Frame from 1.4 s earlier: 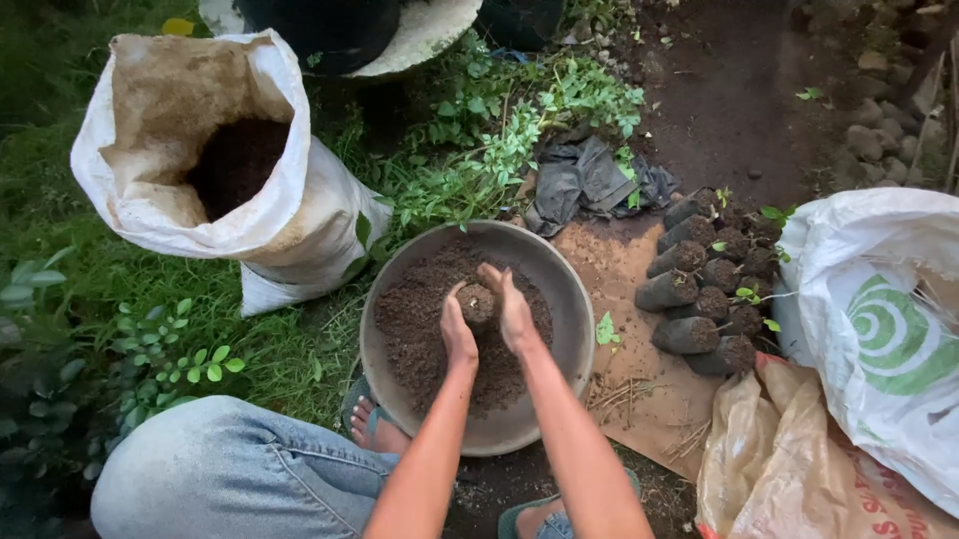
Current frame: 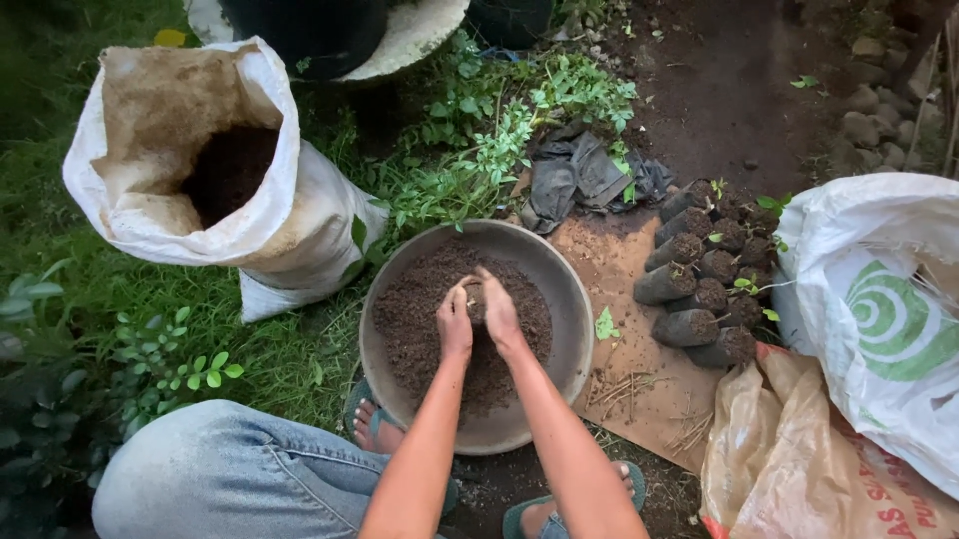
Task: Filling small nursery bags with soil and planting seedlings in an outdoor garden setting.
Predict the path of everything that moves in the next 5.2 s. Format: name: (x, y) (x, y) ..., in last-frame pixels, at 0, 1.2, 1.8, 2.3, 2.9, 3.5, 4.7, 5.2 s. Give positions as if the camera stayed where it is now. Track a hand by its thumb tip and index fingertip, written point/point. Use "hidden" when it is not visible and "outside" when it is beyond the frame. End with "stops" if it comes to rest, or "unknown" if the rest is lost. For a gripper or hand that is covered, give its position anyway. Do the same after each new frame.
soil-filled black nursery bag: (475, 304) (575, 292) (649, 322) (658, 315) stops
black plastic nursery bag: hidden hidden hidden hidden hidden hidden (584, 182) (603, 239)
left hand: (459, 289)/(472, 279) (438, 287)/(469, 267) (452, 287)/(477, 277) (455, 288)/(479, 280) (455, 289)/(479, 281) (490, 302)/(495, 309) (504, 302)/(518, 307) (539, 297)/(561, 289)
right hand: (490, 278)/(477, 267) (544, 297)/(585, 291) (622, 316)/(660, 328) (629, 317)/(673, 329) (630, 317)/(677, 326) (661, 324)/(671, 326) (576, 172)/(581, 169) (617, 241)/(626, 240)

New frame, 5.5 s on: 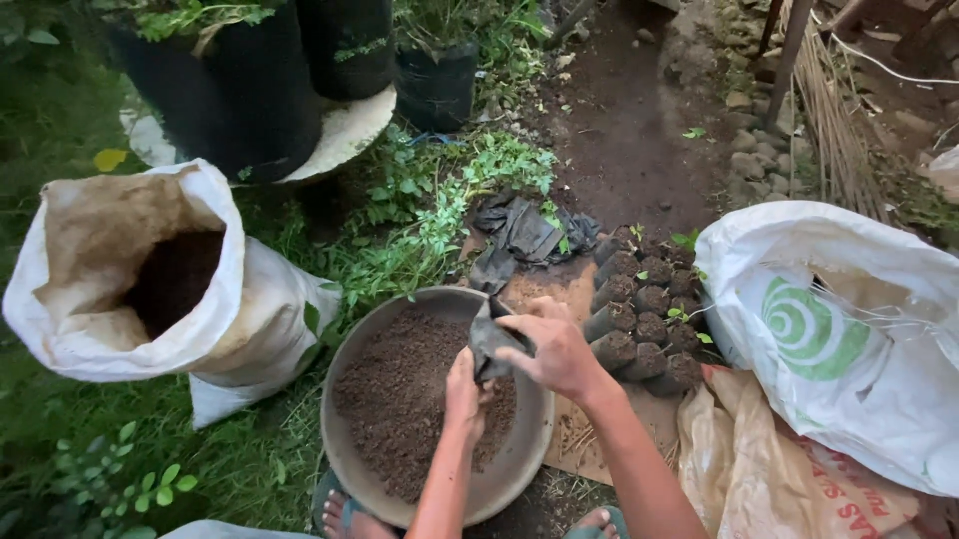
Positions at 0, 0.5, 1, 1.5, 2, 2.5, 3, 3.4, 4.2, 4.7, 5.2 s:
black plastic nursery bag: (493, 341) (483, 358) (478, 359) (472, 365) (468, 360) (461, 367) (464, 360) (420, 360) (429, 374) (449, 375) (448, 372)
left hand: (465, 353)/(481, 346) (456, 350)/(472, 371) (450, 361)/(478, 349) (441, 355)/(477, 373) (443, 365)/(465, 361) (439, 369)/(461, 366) (483, 381)/(453, 346) (429, 389)/(412, 368) (438, 402)/(421, 371) (452, 402)/(436, 374) (454, 401)/(440, 374)
right hand: (500, 350)/(503, 326) (476, 373)/(478, 338) (476, 389)/(487, 380) (475, 390)/(485, 374) (467, 398)/(470, 366) (451, 414)/(457, 362) (468, 376)/(466, 339) (455, 306)/(451, 304) (464, 391)/(462, 381) (460, 372)/(454, 354) (462, 356)/(452, 342)

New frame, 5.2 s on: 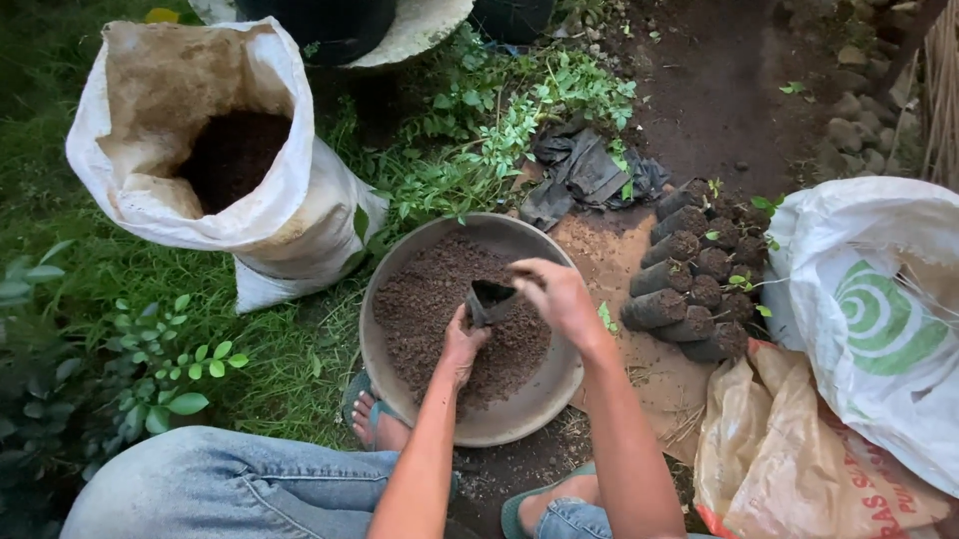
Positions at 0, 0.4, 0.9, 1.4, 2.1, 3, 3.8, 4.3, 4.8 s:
black plastic nursery bag: (489, 302) (478, 299) (470, 295) (474, 291) (489, 302) (495, 309) (503, 318) (496, 304) (442, 275)
left hand: (490, 332)/(479, 303) (481, 326)/(469, 295) (476, 321)/(463, 287) (474, 318)/(457, 284) (473, 320)/(469, 285) (477, 299)/(489, 286) (473, 292)/(513, 306) (467, 286)/(496, 294) (402, 267)/(437, 274)
right hand: (517, 288)/(509, 272) (499, 302)/(501, 286) (487, 338)/(495, 330) (441, 404)/(449, 391) (516, 298)/(514, 278) (503, 310)/(488, 262) (518, 310)/(513, 273) (509, 281)/(504, 268) (431, 386)/(433, 385)

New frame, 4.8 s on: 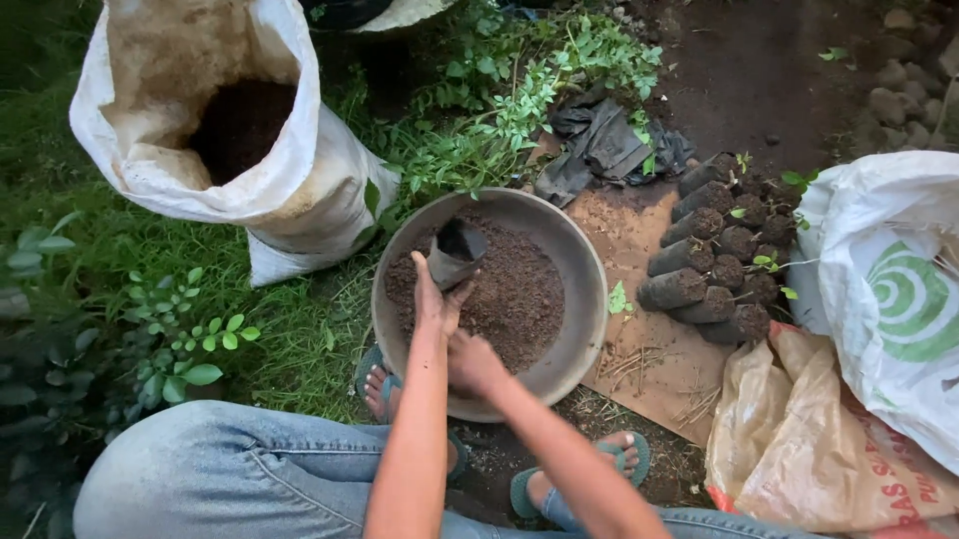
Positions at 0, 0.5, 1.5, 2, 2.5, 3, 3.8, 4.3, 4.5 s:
black plastic nursery bag: (456, 255) (482, 278) (500, 292) (492, 286) (494, 283) (489, 284) (500, 289) (507, 292) (513, 285)
left hand: (415, 246)/(450, 253) (447, 250)/(471, 260) (471, 268)/(495, 276) (469, 265)/(492, 276) (469, 261)/(488, 272) (464, 262)/(485, 272) (475, 267)/(494, 274) (474, 270)/(505, 272) (485, 274)/(502, 266)
right hand: (443, 366)/(445, 364) (500, 379)/(496, 369) (517, 289)/(510, 266) (556, 250)/(548, 250) (484, 380)/(483, 360) (494, 386)/(492, 386) (527, 284)/(514, 261) (521, 318)/(532, 303) (507, 301)/(523, 296)

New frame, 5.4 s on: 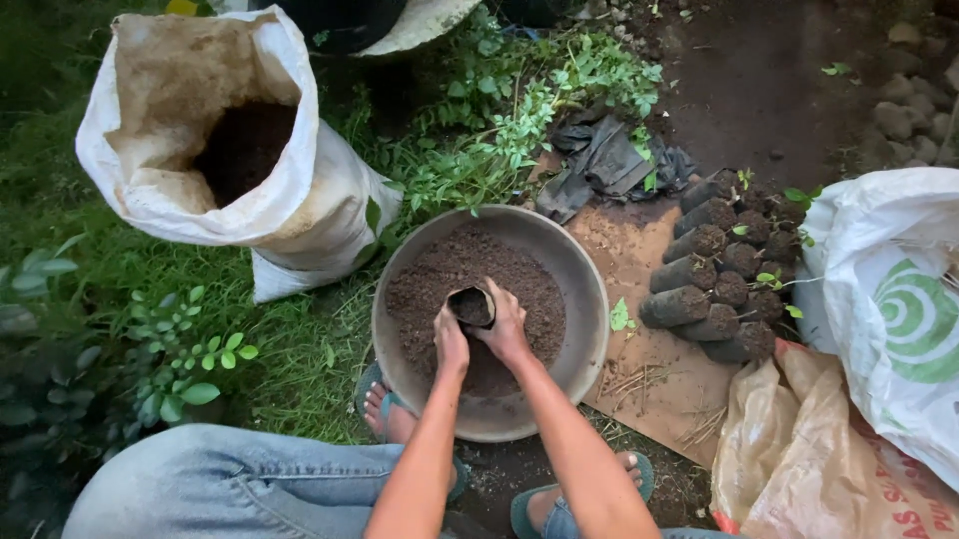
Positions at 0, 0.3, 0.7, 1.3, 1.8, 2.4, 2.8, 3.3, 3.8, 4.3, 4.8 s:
left hand: (443, 309)/(455, 297) (451, 306)/(465, 275) (445, 307)/(469, 280) (445, 316)/(468, 291) (430, 325)/(454, 299) (432, 322)/(456, 294) (425, 322)/(452, 295) (432, 316)/(451, 290) (486, 329)/(452, 296) (496, 328)/(459, 297) (497, 322)/(461, 290)
right hand: (469, 333)/(487, 278) (466, 320)/(497, 273) (466, 328)/(498, 279) (476, 328)/(500, 289) (469, 328)/(494, 278) (468, 326)/(497, 288) (456, 321)/(477, 277) (465, 329)/(493, 288) (474, 329)/(492, 295) (491, 274)/(483, 268) (454, 265)/(460, 253)

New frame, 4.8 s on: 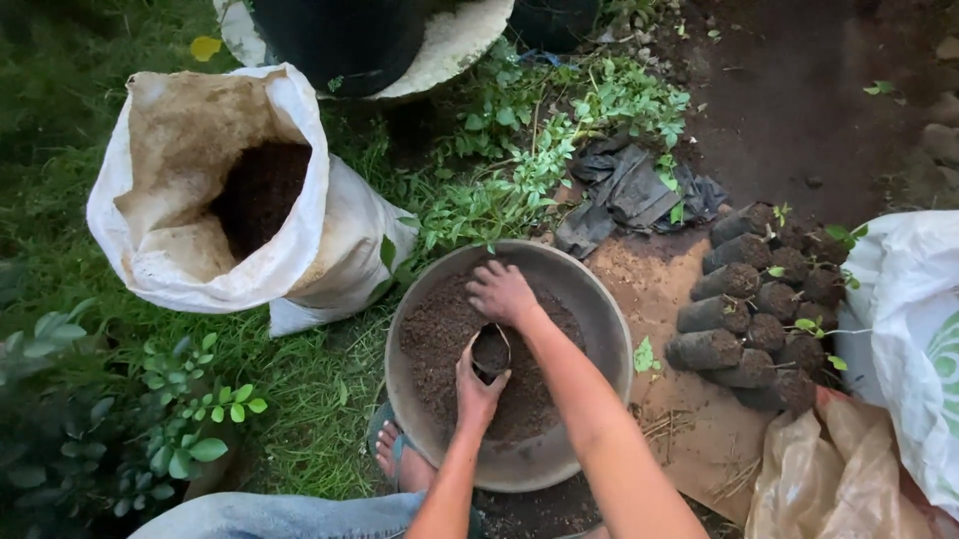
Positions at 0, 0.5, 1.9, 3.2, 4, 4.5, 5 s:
left hand: (510, 367)/(473, 332) (511, 361)/(479, 328) (506, 372)/(478, 337) (514, 371)/(484, 335) (515, 367)/(487, 322) (513, 371)/(476, 328) (508, 390)/(475, 360)
right hand: (467, 302)/(473, 288) (532, 350)/(541, 336) (531, 386)/(534, 362) (532, 400)/(535, 400) (513, 355)/(510, 342) (539, 354)/(545, 331) (528, 407)/(533, 382)

